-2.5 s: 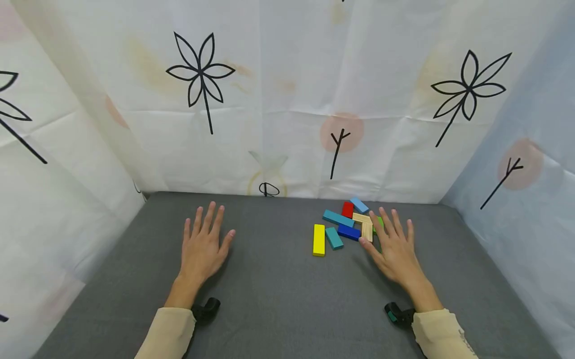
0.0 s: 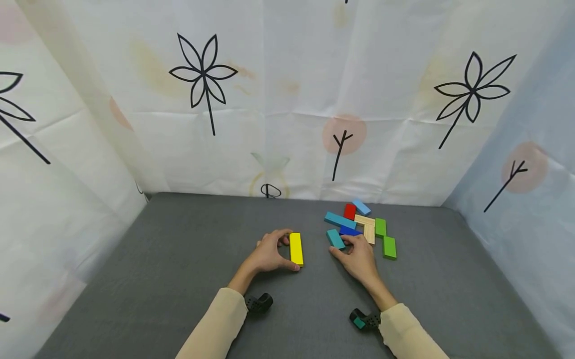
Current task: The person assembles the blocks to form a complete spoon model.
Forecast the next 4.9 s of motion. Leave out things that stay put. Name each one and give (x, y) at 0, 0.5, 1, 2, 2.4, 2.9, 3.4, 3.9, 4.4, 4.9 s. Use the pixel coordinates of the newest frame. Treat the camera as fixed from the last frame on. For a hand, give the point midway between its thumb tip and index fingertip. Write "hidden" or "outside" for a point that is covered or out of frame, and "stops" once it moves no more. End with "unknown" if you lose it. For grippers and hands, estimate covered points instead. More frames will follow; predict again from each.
short teal block: (336, 239) (336, 240) (334, 240) (331, 240) (330, 240) (328, 241) (311, 233) (300, 229) stops
right hand: (335, 244) (335, 245) (335, 243) (332, 243) (331, 244) (330, 244) (314, 235) (302, 230) (298, 233) (298, 233)

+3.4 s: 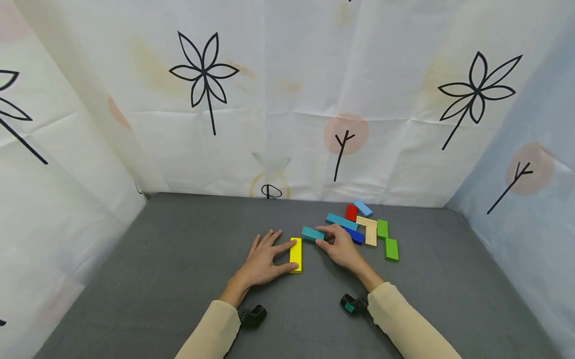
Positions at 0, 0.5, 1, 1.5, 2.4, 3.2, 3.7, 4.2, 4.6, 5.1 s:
short teal block: (313, 234) (301, 231) stops
dark blue block: (354, 236) (354, 236) (354, 236) (354, 236) (354, 236) (350, 237) (345, 243) (337, 239) (317, 259) (297, 279)
right hand: (315, 236) (303, 232) (299, 234) (299, 235) (314, 229) (347, 236) (343, 245) (336, 242) (313, 261) (291, 282)

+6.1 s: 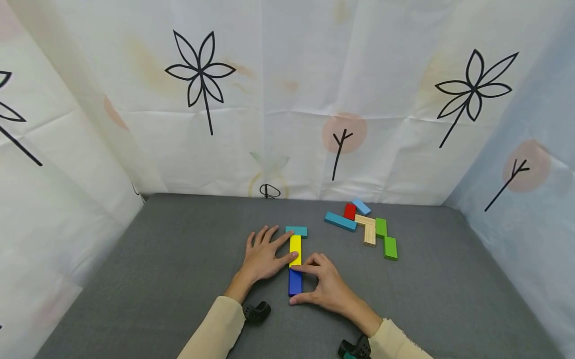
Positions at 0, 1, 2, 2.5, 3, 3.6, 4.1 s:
green block: (391, 248) (391, 248) (390, 247) (370, 245) (318, 279) (295, 306) (294, 310)
right hand: (288, 286) (325, 252) (384, 248) (365, 248) (310, 282) (286, 312) (284, 317)

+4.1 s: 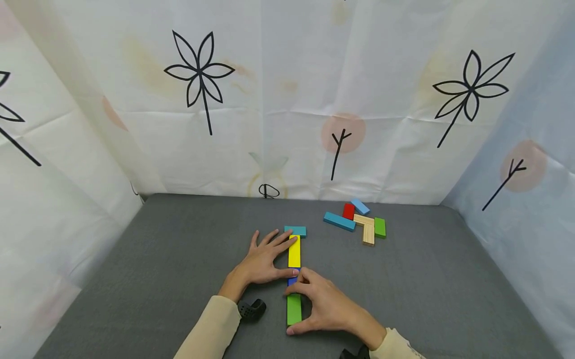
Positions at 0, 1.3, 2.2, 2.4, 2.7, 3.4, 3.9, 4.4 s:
long teal block: (339, 220) (339, 220) (334, 224) (334, 224) (330, 222) (298, 221) stops
right hand: (283, 316) (326, 250) (338, 230) (337, 228) (333, 225) (302, 222) stops

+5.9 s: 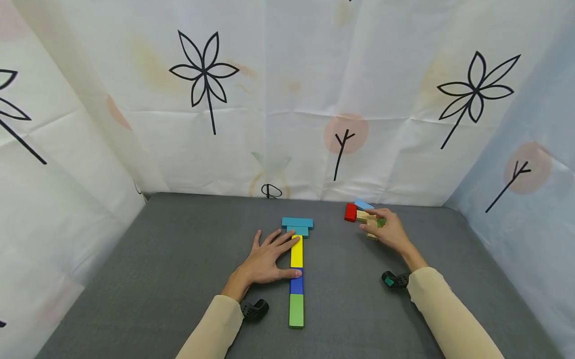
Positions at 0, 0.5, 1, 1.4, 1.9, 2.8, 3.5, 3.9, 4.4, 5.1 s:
green block: (382, 223) (383, 228) (381, 216) (333, 209) (296, 208) (284, 209) stops
right hand: (364, 220) (381, 229) (378, 217) (330, 210) (293, 208) (282, 208) (283, 207) (286, 206) (338, 204) (342, 212)

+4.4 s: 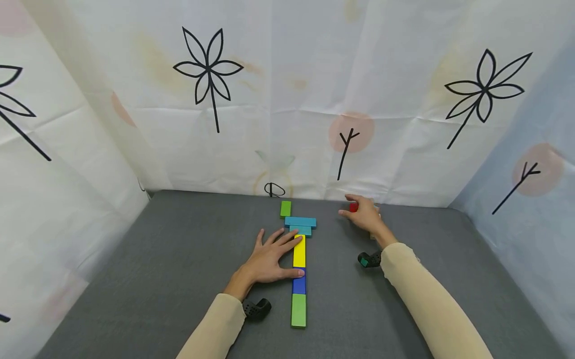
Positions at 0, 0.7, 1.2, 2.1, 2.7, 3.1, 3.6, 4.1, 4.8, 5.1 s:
red block: (354, 207) (348, 211) (321, 210) (315, 210) stops
plain wooden block: (377, 229) (377, 229) (377, 229) (377, 229) (377, 229) (376, 227) (377, 229) (370, 222) (306, 212) (301, 210)
right hand: (342, 204) (345, 211) (319, 209) (313, 210) (337, 210) (373, 222) (376, 229) (371, 224) (306, 214) (300, 211)

